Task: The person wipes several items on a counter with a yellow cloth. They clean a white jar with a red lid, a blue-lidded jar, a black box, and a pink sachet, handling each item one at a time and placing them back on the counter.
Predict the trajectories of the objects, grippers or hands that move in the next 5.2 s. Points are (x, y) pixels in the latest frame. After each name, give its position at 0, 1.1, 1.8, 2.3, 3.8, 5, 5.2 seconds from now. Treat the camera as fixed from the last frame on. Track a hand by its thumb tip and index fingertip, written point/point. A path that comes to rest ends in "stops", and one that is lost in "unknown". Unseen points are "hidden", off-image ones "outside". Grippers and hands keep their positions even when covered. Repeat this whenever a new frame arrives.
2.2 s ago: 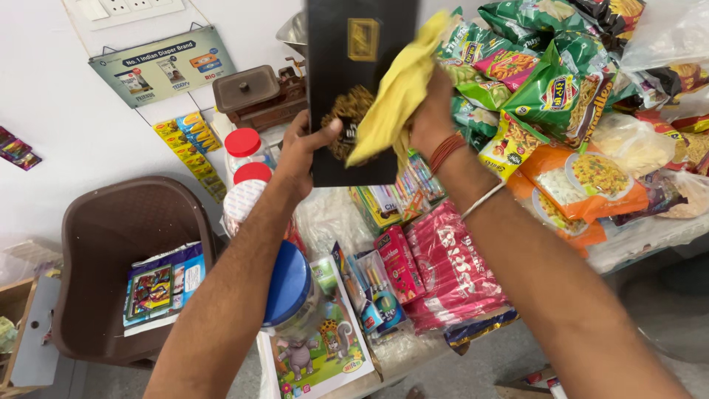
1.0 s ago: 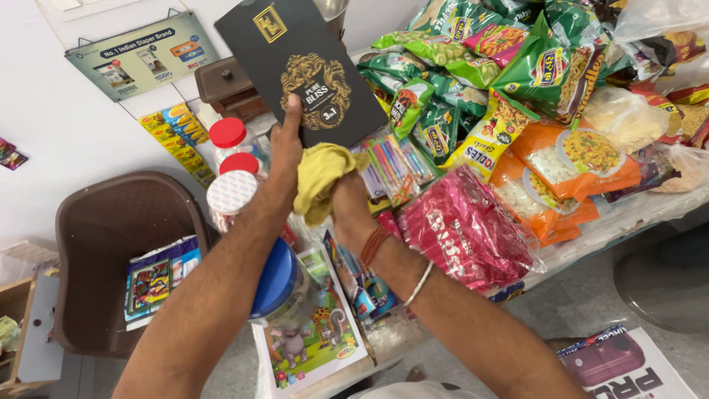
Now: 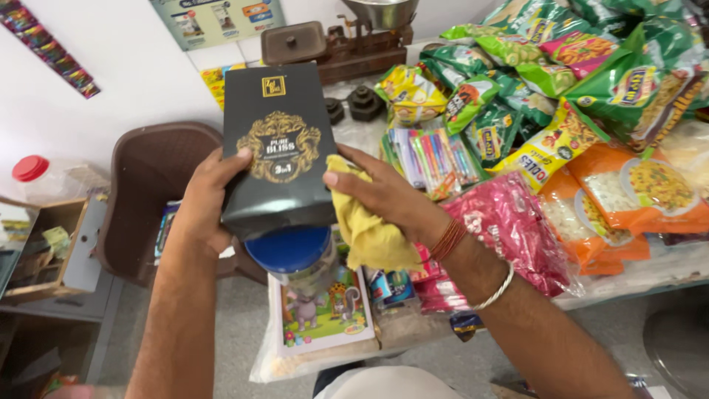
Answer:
black Pure Bliss box: (278, 146) (281, 178) stops
yellow cloth: (368, 222) (417, 222) (474, 200) (486, 235) (491, 230) (459, 257) (442, 255)
pink Penz Khushboo box: (442, 207) (442, 207) (442, 207) (424, 270) (544, 281) (516, 266) (506, 274)
left hand: (248, 152)/(262, 143) (270, 182)/(228, 131) (450, 205)/(458, 178) (428, 281)/(423, 203) (434, 204)/(474, 194) (419, 186)/(457, 188) (416, 195)/(442, 201)
right hand: (333, 175)/(337, 149) (427, 181)/(416, 168) (473, 227)/(489, 173) (486, 247)/(501, 214) (460, 266)/(468, 216) (456, 294)/(446, 264) (438, 298)/(430, 269)

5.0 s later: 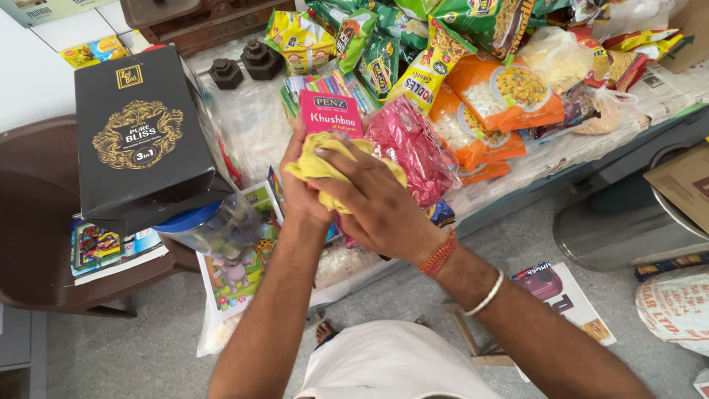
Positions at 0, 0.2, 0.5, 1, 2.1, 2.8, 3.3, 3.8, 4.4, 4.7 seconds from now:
yellow cloth: (330, 166) (314, 169) (345, 167) (313, 98) (403, 162) (388, 145) (371, 123) (369, 126) (389, 164) (398, 149)
pink Penz Khushboo box: (332, 135) (333, 146) (317, 151) (338, 190) (345, 170) (340, 160) (332, 147) (331, 155) (336, 156) (336, 165)
left hand: (296, 119)/(330, 112) (297, 129)/(322, 129) (289, 135)/(319, 124) (325, 157)/(348, 138) (342, 167)/(339, 135) (339, 165)/(330, 132) (338, 159)/(321, 124) (341, 168)/(326, 130) (339, 167)/(325, 123) (335, 162)/(315, 109)
right hand: (340, 203)/(316, 173) (325, 211)/(302, 181) (363, 194)/(347, 158) (333, 139)/(317, 98) (362, 134)/(364, 116) (361, 141)/(356, 128) (355, 142)/(345, 119) (355, 143)/(349, 127) (366, 125)/(354, 115) (368, 123)/(363, 110)

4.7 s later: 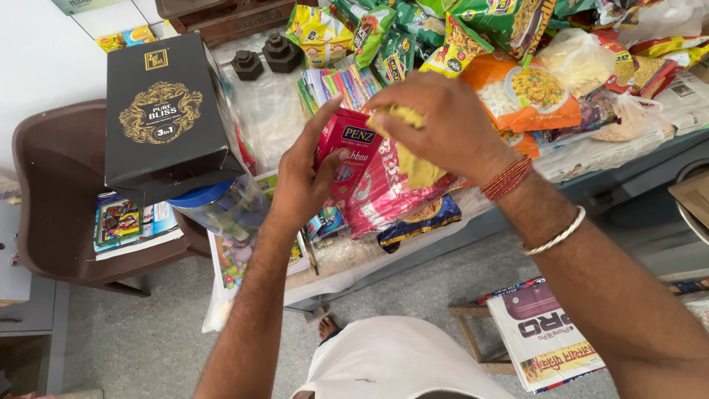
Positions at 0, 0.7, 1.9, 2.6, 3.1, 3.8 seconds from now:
yellow cloth: (410, 144) (415, 155) (409, 170) (374, 162) (352, 115) (332, 175)
pink Penz Khushboo box: (347, 155) (343, 156) (354, 149) (344, 144) (348, 144) (322, 124)
left hand: (347, 154)/(331, 100) (339, 148)/(321, 108) (368, 180)/(337, 104) (366, 173)/(337, 104) (366, 172)/(321, 90) (281, 123)/(317, 79)
right hand: (382, 116)/(378, 103) (384, 123)/(386, 109) (376, 138)/(361, 106) (367, 148)/(362, 133) (350, 108)/(349, 89) (329, 167)/(320, 124)

